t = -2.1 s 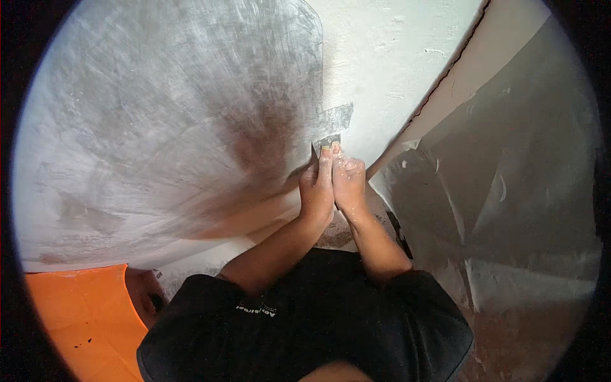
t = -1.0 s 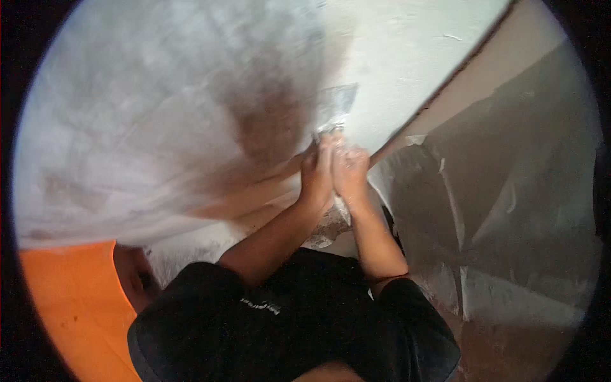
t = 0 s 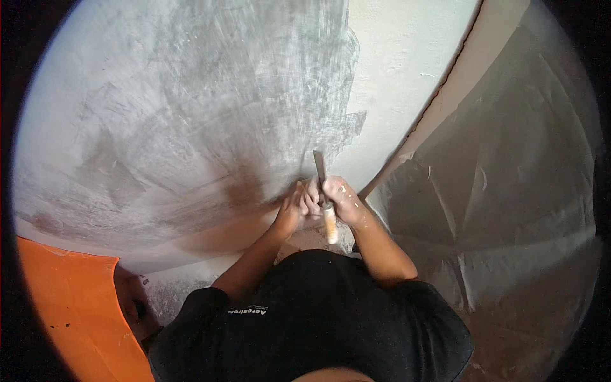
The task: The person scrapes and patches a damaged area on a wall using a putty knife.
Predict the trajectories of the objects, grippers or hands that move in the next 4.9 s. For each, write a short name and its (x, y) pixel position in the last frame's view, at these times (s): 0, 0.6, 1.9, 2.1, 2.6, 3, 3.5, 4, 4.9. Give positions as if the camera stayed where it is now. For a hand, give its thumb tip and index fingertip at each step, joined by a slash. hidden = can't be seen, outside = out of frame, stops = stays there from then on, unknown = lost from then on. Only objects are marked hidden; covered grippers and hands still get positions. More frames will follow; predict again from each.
metal putty knife: (326, 196) (307, 190) (328, 180) (327, 174) (340, 133) (314, 114) (296, 60) (311, 28) outside
left hand: (297, 183)/(316, 193) (310, 208)/(307, 206) (322, 202)/(326, 207) (319, 196)/(318, 191) (324, 161)/(319, 134) (301, 125)/(316, 121) (281, 61)/(276, 54) (268, 47)/(290, 2) outside
right hand: (323, 181)/(317, 200) (351, 201)/(346, 199) (334, 188)/(329, 189) (332, 175)/(326, 180) (336, 141)/(334, 131) (315, 122)/(336, 71) (299, 77)/(326, 16) (317, 55)/outside (362, 14)/outside

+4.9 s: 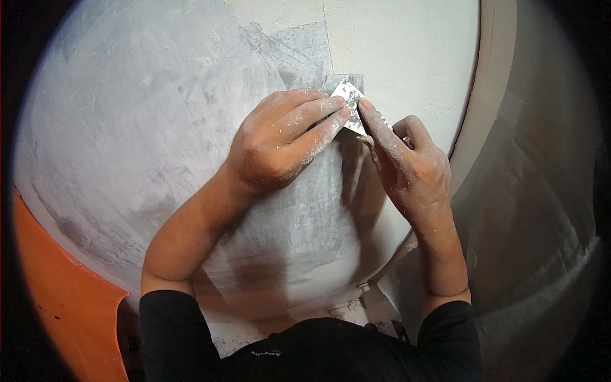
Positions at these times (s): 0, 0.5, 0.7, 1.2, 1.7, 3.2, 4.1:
metal putty knife: (368, 122) (397, 125) (411, 126) (400, 103) (379, 63) (391, 98) (390, 114)
left hand: (324, 130)/(345, 112) (325, 132)/(336, 110) (325, 162)/(326, 136) (334, 165)/(324, 147) (335, 168)/(326, 150) stops
right hand: (372, 146)/(364, 104) (392, 132)/(403, 94) (401, 131)/(418, 94) (398, 114)/(398, 72) (390, 79)/(374, 36) (394, 114)/(391, 72) (389, 129)/(392, 90)

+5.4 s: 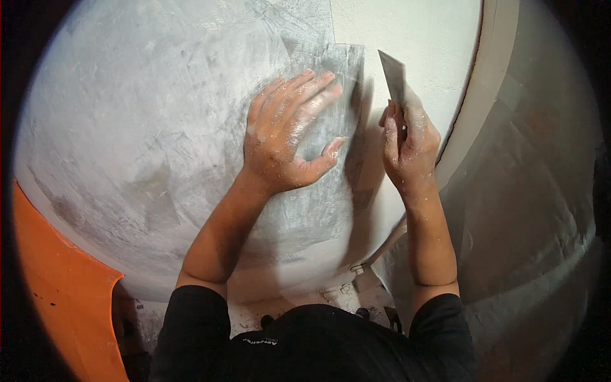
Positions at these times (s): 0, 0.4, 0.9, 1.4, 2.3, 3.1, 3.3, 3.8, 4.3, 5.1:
metal putty knife: (398, 100) (395, 93) (397, 92) (397, 87) (397, 58) (387, 28) (410, 83) (357, 108) (344, 105) (342, 94)
left hand: (333, 135)/(340, 99) (335, 143)/(329, 125) (335, 144)/(329, 127) (341, 148)/(327, 129) (350, 159)/(329, 132) (345, 157)/(332, 132) (342, 150)/(331, 132) (335, 142)/(325, 115) (324, 139)/(330, 92) (307, 93)/(322, 74)
right hand: (387, 112)/(389, 76) (390, 104)/(393, 74) (388, 102)/(390, 78) (381, 106)/(388, 73) (389, 67)/(385, 52) (384, 38)/(377, 23) (406, 81)/(396, 65) (352, 122)/(362, 75) (340, 118)/(347, 69) (339, 111)/(336, 62)

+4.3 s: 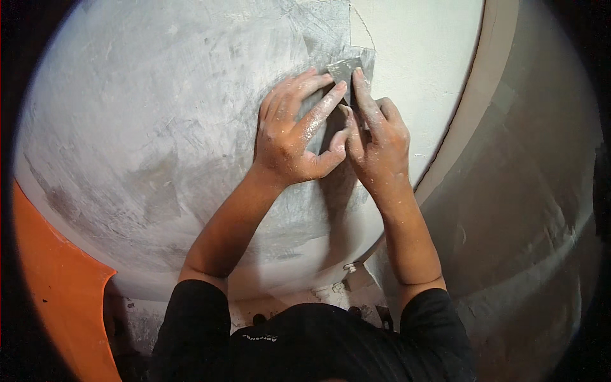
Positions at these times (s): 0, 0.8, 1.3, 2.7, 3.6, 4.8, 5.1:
metal putty knife: (354, 103) (353, 93) (357, 86) (358, 94) (360, 94) (364, 95) (370, 92)
left hand: (334, 134)/(344, 90) (321, 91)/(337, 74) (327, 95)/(347, 75) (317, 112)/(345, 76) (320, 119)/(350, 77) (321, 128)/(354, 79) (328, 130)/(359, 78)
right hand: (348, 116)/(358, 70) (348, 109)/(349, 64) (355, 105)/(357, 59) (351, 108)/(356, 61) (350, 107)/(360, 63) (356, 108)/(362, 64) (360, 103)/(364, 60)

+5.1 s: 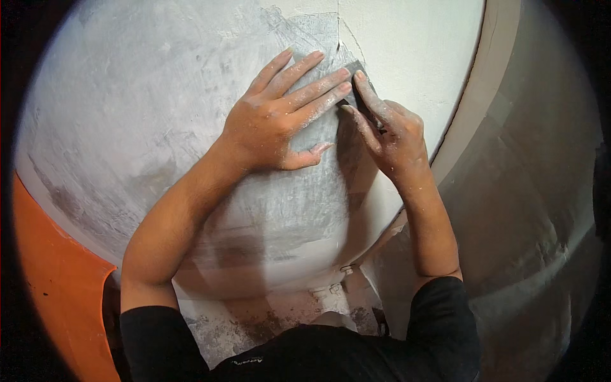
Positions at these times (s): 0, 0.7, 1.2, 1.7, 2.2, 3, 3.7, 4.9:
metal putty knife: (361, 103) (364, 105) (366, 98) (358, 93) (373, 119) (355, 112) (362, 104) (349, 100)
left hand: (318, 141)/(349, 90) (315, 148)/(348, 91) (319, 152)/(349, 90) (319, 143)/(345, 83) (319, 148)/(334, 80) (322, 156)/(350, 96) (325, 158)/(353, 89) (322, 158)/(340, 79)
right hand: (351, 113)/(356, 70) (354, 114)/(359, 71) (358, 109)/(358, 71) (345, 104)/(349, 60) (373, 128)/(382, 95) (354, 125)/(358, 81) (360, 120)/(362, 74) (349, 113)/(352, 68)

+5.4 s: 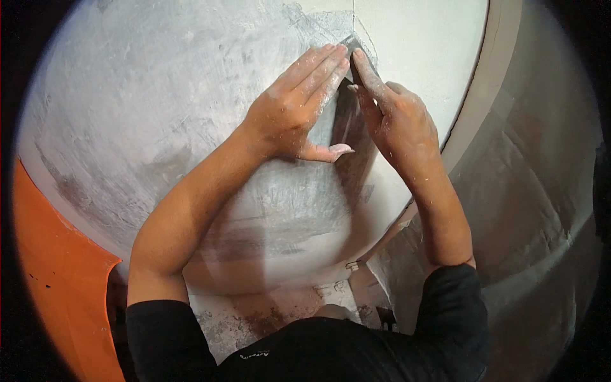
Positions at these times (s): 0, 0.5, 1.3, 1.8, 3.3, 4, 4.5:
metal putty knife: (360, 81) (373, 109) (369, 104) (361, 101) (361, 71) (368, 108) (366, 104)
left hand: (347, 144)/(352, 66) (337, 159)/(368, 93) (337, 148)/(367, 79) (333, 138)/(365, 75) (349, 138)/(352, 56) (339, 143)/(362, 86) (342, 149)/(362, 87)
right hand: (357, 97)/(358, 55) (366, 123)/(376, 83) (365, 117)/(374, 78) (354, 111)/(372, 78) (362, 94)/(357, 52) (360, 120)/(375, 80) (361, 119)/(374, 76)

